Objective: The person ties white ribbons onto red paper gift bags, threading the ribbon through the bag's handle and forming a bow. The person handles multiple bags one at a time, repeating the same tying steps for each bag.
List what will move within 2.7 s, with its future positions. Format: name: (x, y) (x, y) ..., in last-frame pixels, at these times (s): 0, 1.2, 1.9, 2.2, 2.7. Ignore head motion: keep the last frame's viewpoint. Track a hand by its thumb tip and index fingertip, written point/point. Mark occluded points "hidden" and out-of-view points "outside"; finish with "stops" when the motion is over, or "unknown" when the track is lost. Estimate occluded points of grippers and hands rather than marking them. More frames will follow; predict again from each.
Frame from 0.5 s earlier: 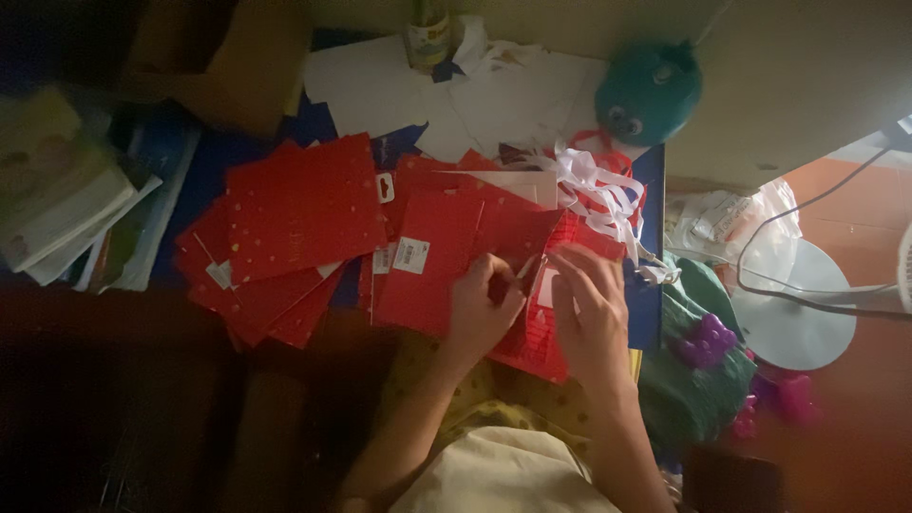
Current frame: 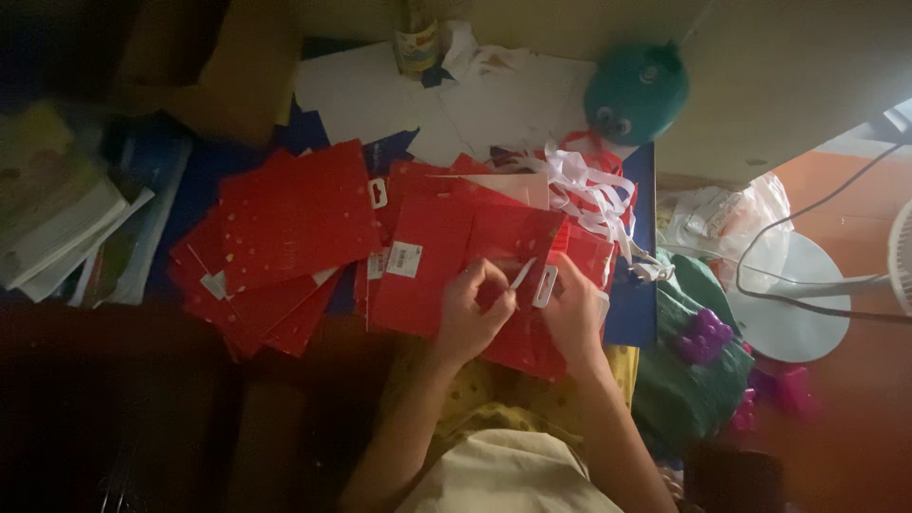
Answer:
white ribbon: (522, 274) (506, 282) (507, 264) (510, 259) (495, 255)
left hand: (509, 293)/(501, 287) (491, 291)/(485, 292) (500, 259)/(501, 260) (529, 277)/(514, 243) (493, 247)/(483, 224)
right hand: (537, 279)/(539, 257) (556, 276)/(546, 274) (553, 283)/(543, 267) (546, 283)/(540, 274) (544, 280)/(541, 279)

